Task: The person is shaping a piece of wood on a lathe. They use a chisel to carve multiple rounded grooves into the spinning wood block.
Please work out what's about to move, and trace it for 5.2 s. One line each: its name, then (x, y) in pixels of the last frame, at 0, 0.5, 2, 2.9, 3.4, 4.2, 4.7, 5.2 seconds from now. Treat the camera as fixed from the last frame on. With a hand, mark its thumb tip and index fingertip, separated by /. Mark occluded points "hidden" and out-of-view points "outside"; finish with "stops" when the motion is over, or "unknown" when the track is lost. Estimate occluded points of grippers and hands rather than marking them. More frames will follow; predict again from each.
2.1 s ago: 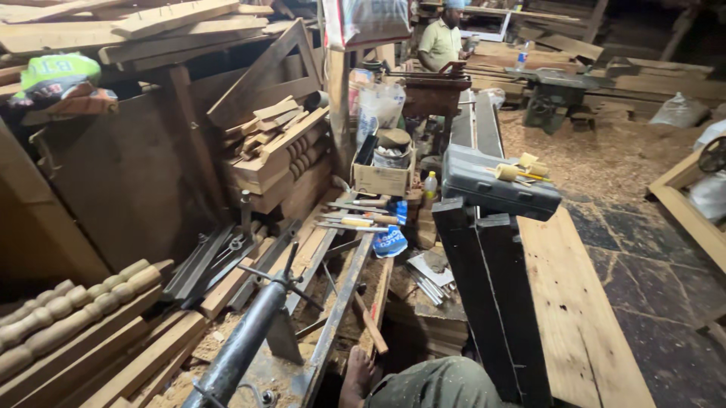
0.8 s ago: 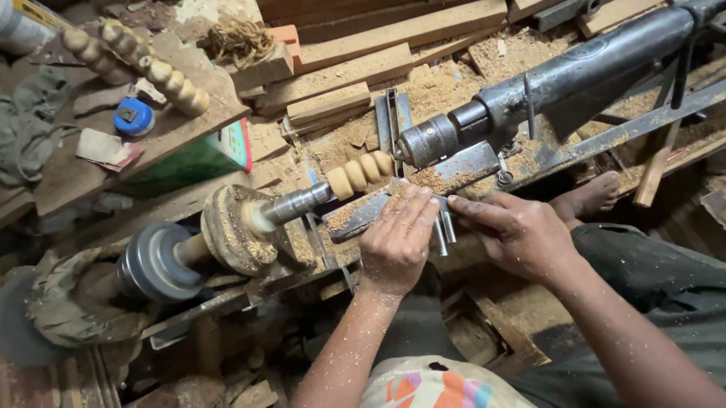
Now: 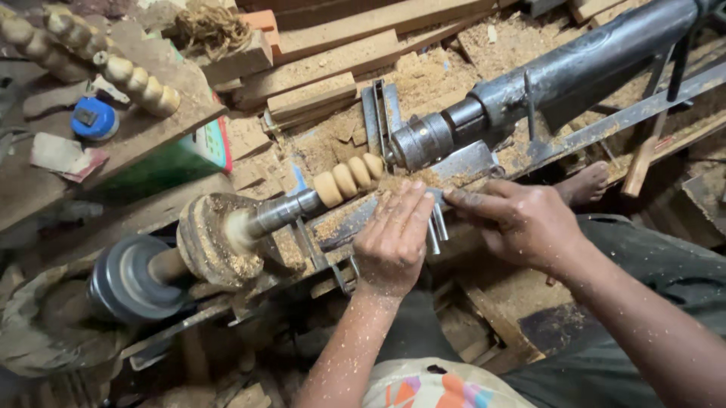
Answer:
flat steel chisel: (438, 196) (438, 193) (448, 210) (424, 247) (398, 272) (416, 257) (440, 240) (454, 230)
left hand: (419, 205)/(427, 193) (419, 204)/(428, 191) (429, 220)/(430, 195) (404, 239)/(415, 215) (395, 228)/(410, 217) (403, 235)/(417, 222) (411, 231)/(424, 210) (425, 238)/(432, 206)
right hand: (481, 219)/(449, 195) (477, 215)/(451, 193) (479, 230)/(460, 206) (433, 273)/(430, 241) (389, 281)/(412, 246) (419, 282)/(423, 242) (454, 265)/(438, 224) (476, 244)/(447, 213)

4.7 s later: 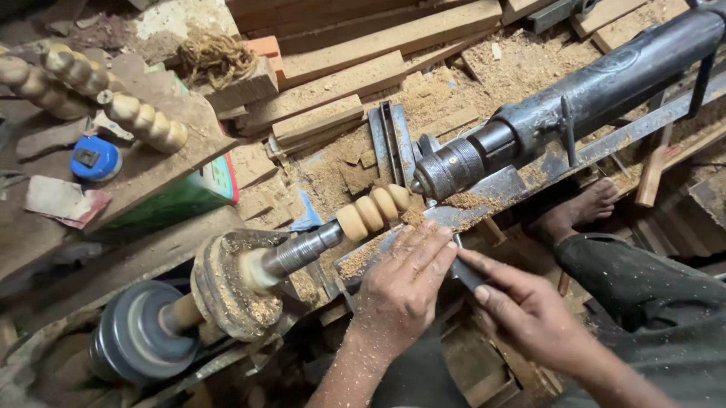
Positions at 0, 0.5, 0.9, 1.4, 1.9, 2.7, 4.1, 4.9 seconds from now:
flat steel chisel: (464, 271) (478, 260) (472, 239) (471, 255) (458, 286) (422, 326) (461, 287) (479, 246)
left hand: (436, 264)/(450, 242) (451, 271)/(458, 238) (449, 280)/(452, 235) (445, 287)/(447, 238) (432, 287)/(441, 254) (417, 290)/(423, 264) (432, 299)/(445, 254) (457, 294)/(452, 234)
right hand: (478, 295)/(457, 251) (499, 272)/(465, 239) (496, 248)/(460, 229) (487, 266)/(458, 237) (474, 302)/(457, 267) (410, 329)/(427, 283) (471, 305)/(457, 266) (502, 260)/(467, 231)

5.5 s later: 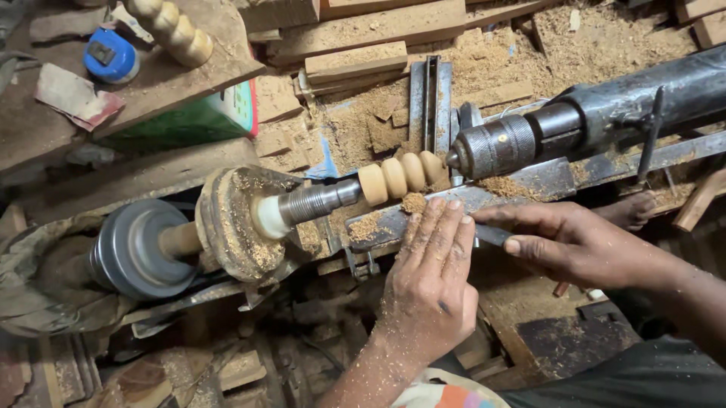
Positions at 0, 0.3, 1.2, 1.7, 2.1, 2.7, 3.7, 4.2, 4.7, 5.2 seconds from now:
flat steel chisel: (488, 233) (481, 249) (434, 280) (404, 293) (416, 289) (440, 280) (485, 232) (482, 233) (444, 262) (418, 273)
left hand: (455, 276)/(464, 216) (445, 279)/(458, 218) (414, 276)/(433, 240) (405, 275)/(426, 245) (403, 278)/(424, 247) (417, 284)/(447, 238) (442, 274)/(461, 210) (443, 269)/(460, 209) (408, 267)/(438, 227) (398, 267)/(424, 237)
right hand: (507, 247)/(478, 213) (496, 263)/(476, 230) (441, 303)/(447, 269) (392, 304)/(423, 267) (356, 299)/(400, 264) (440, 303)/(443, 259) (496, 251)/(475, 212) (497, 250)/(470, 218) (448, 279)/(440, 238) (414, 290)/(428, 250)

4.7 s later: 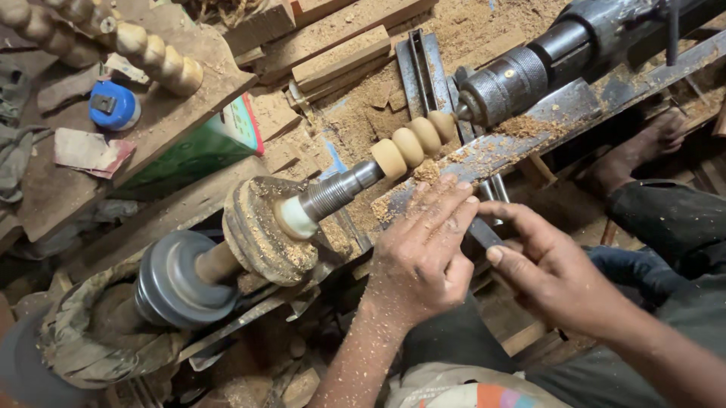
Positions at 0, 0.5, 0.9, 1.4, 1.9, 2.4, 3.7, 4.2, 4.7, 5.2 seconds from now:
flat steel chisel: (483, 235) (458, 252) (446, 264) (498, 210) (494, 197) (478, 235) (458, 253) (479, 237) (496, 208) (501, 219)
left hand: (448, 247)/(470, 198) (438, 248)/(458, 212) (433, 247)/(454, 215) (462, 256)/(475, 206) (465, 232)/(468, 186) (455, 223)/(461, 199) (442, 233)/(454, 220) (453, 224)/(461, 202) (469, 220)/(472, 187) (482, 222)/(484, 198)
right hand: (490, 252)/(472, 214) (458, 272)/(462, 229) (436, 283)/(451, 243) (526, 219)/(502, 196) (518, 204)/(482, 188) (492, 250)/(469, 218) (465, 272)/(459, 232) (490, 252)/(468, 215) (519, 220)/(487, 190) (528, 228)/(494, 203)

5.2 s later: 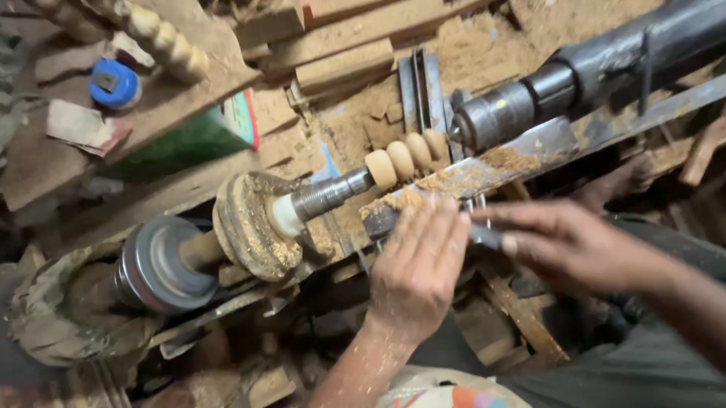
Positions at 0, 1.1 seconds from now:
flat steel chisel: (483, 235) (453, 250)
left hand: (465, 235)/(469, 212) (443, 238)/(456, 211)
right hand: (508, 246)/(478, 219) (451, 273)/(460, 235)

